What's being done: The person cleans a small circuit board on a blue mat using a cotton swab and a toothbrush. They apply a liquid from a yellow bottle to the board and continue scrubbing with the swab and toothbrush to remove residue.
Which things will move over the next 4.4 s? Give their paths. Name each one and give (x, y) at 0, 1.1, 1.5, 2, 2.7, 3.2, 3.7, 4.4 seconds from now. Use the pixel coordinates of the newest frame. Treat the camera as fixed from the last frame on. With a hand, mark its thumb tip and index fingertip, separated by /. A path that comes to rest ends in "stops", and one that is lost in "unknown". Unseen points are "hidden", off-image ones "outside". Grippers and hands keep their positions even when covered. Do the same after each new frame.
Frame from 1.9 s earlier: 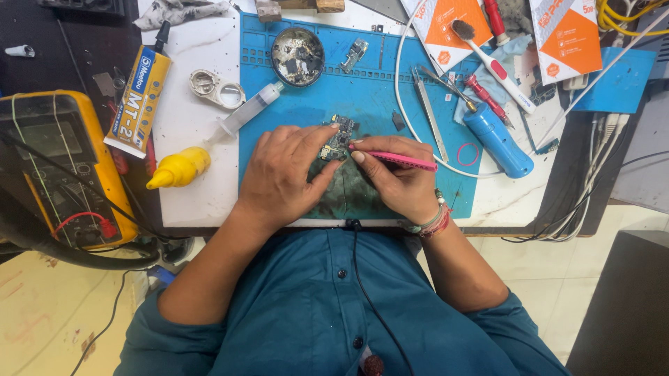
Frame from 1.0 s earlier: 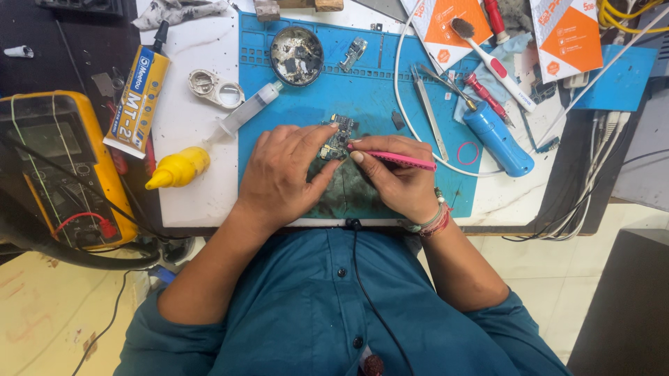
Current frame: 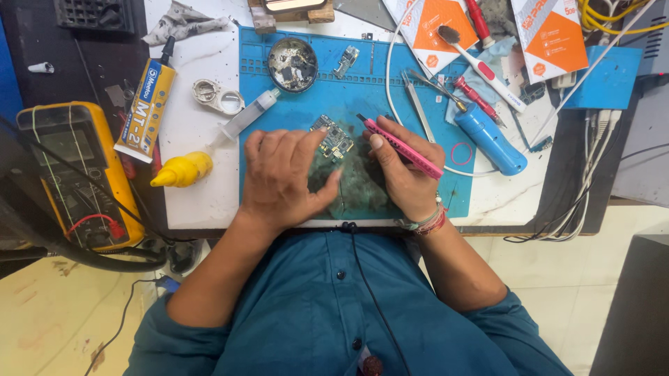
pink utility knife: (401, 147) (388, 155) (376, 149) (373, 142) (370, 137) stops
left hand: (333, 173)/(324, 130) (335, 165)/(320, 138) (332, 168)/(318, 144) (333, 167)/(321, 138) stops
right hand: (374, 138)/(377, 119) (360, 150)/(364, 143) (351, 151)/(355, 144) (352, 147)/(355, 139) (348, 147)/(350, 136) stops

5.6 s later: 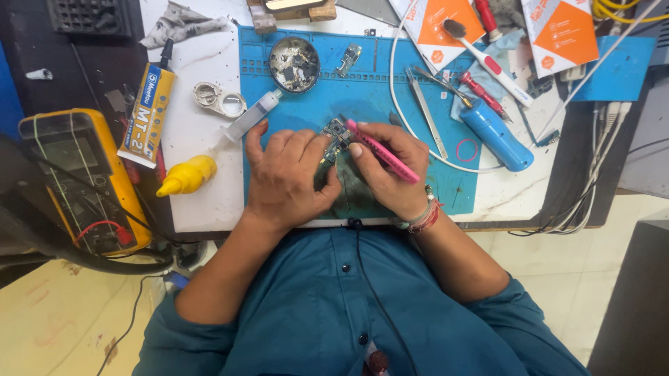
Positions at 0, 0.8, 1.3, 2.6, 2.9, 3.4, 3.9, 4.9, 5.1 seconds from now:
pink utility knife: (383, 151) (458, 97) stops
small circuit board: (333, 141) (334, 157) (337, 128) stops
yellow squeeze bottle: (188, 175) (188, 175) (188, 175) (293, 111) (297, 108) (299, 108) stops
white and red toothbrush: (488, 63) (488, 63) (481, 100) (438, 118) stops
left hand: (334, 167)/(326, 138) (331, 177)/(329, 149) (239, 194)/(171, 177) (285, 112)/(297, 89) (290, 108)/(301, 88) (295, 106)/(304, 88) (296, 107)/(306, 90) stops
right hand: (356, 145)/(362, 126) (448, 135)/(465, 121) (473, 108)/(484, 102) (431, 116)/(441, 107) stops

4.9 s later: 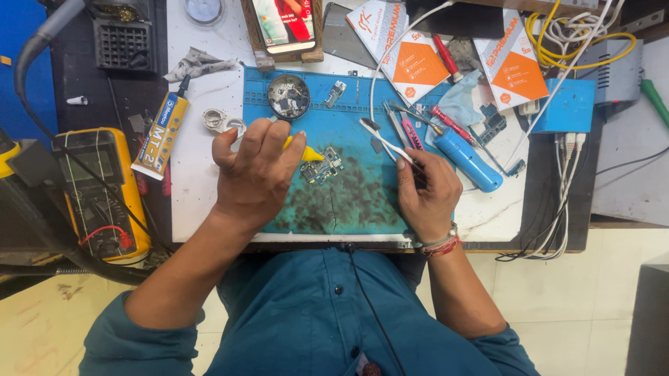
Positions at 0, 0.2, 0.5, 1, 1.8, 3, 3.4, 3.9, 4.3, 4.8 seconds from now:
yellow squeeze bottle: (292, 149) (292, 150) (290, 150) (290, 153) (286, 155) (283, 155) (285, 153) (285, 152) (289, 151) (270, 157)
left hand: (290, 149)/(299, 136) (289, 151)/(298, 138) (288, 151)/(296, 138) (286, 154)/(296, 140) (280, 157)/(291, 143) (275, 158)/(287, 141) (284, 154)/(290, 140) (283, 154)/(293, 140) (283, 154)/(296, 139) (256, 170)/(261, 141)

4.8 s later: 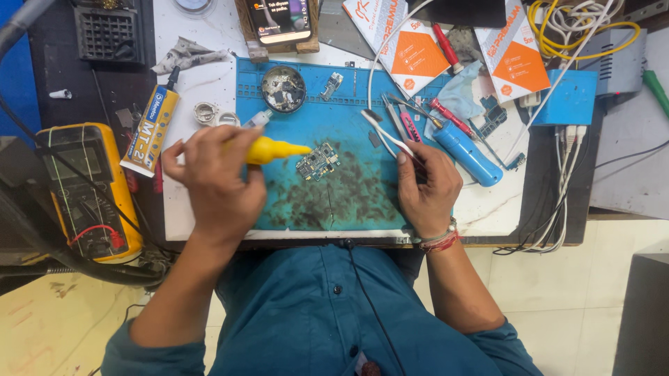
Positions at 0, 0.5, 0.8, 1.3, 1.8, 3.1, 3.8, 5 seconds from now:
yellow squeeze bottle: (266, 150) (181, 137) stops
white and red toothbrush: (400, 145) (406, 144) (407, 147) (409, 147) (419, 146) (368, 166) (367, 163) (367, 169)
left hand: (252, 164)/(256, 134) (215, 136)/(173, 116) (208, 166)/(114, 157) outside outside (312, 191)/(307, 162) (312, 191)/(307, 162) (317, 204)/(307, 161)
right hand: (403, 152)/(410, 143) (407, 151)/(413, 139) (406, 153)/(412, 144) (408, 153)/(414, 144) (418, 152)/(425, 134) (330, 171)/(340, 167) (328, 172)/(340, 168) (328, 185)/(337, 178)

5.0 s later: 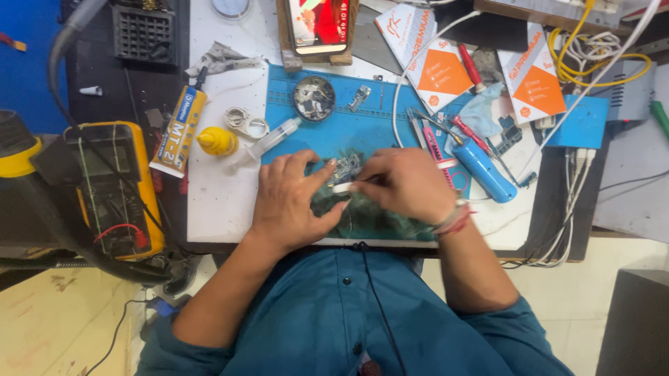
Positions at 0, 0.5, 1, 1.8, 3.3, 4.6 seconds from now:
small circuit board: (343, 170) (346, 157) (347, 163) (350, 160) (353, 168) (352, 167)
white and red toothbrush: (394, 175) (410, 177) (406, 182) (413, 157) (401, 180) (418, 182)
left hand: (341, 206)/(334, 164) (343, 207)/(333, 165) (347, 190)/(336, 153) (348, 184)/(342, 154) (357, 194)/(343, 154) (352, 191)/(340, 153)
right hand: (354, 189)/(363, 183) (367, 185)/(378, 180) (371, 177)/(381, 175) (373, 149)/(386, 153) (365, 172)/(377, 175) (372, 173)/(383, 173)

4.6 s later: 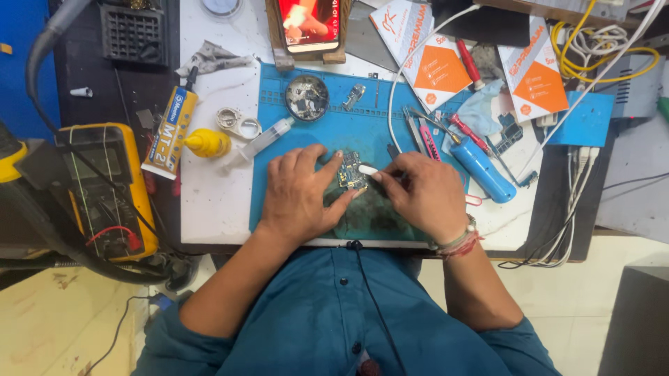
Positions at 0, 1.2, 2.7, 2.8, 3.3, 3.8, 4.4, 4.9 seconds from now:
white and red toothbrush: (418, 186) (407, 182) (394, 176) (393, 178) (401, 190) (416, 192) (386, 193) (412, 191)
left hand: (352, 195)/(340, 156) (352, 197)/(342, 158) (352, 197)/(333, 144) (351, 196)/(334, 144) (350, 197)/(344, 152) (354, 201)/(345, 154) (355, 211)/(345, 153) (354, 195)/(344, 152)
right hand: (372, 176)/(383, 176) (366, 181)/(378, 180) (354, 171)/(368, 171) (354, 175)/(366, 174) (360, 186)/(371, 185) (376, 194)/(384, 190) (345, 200)/(357, 195) (382, 181)/(386, 175)

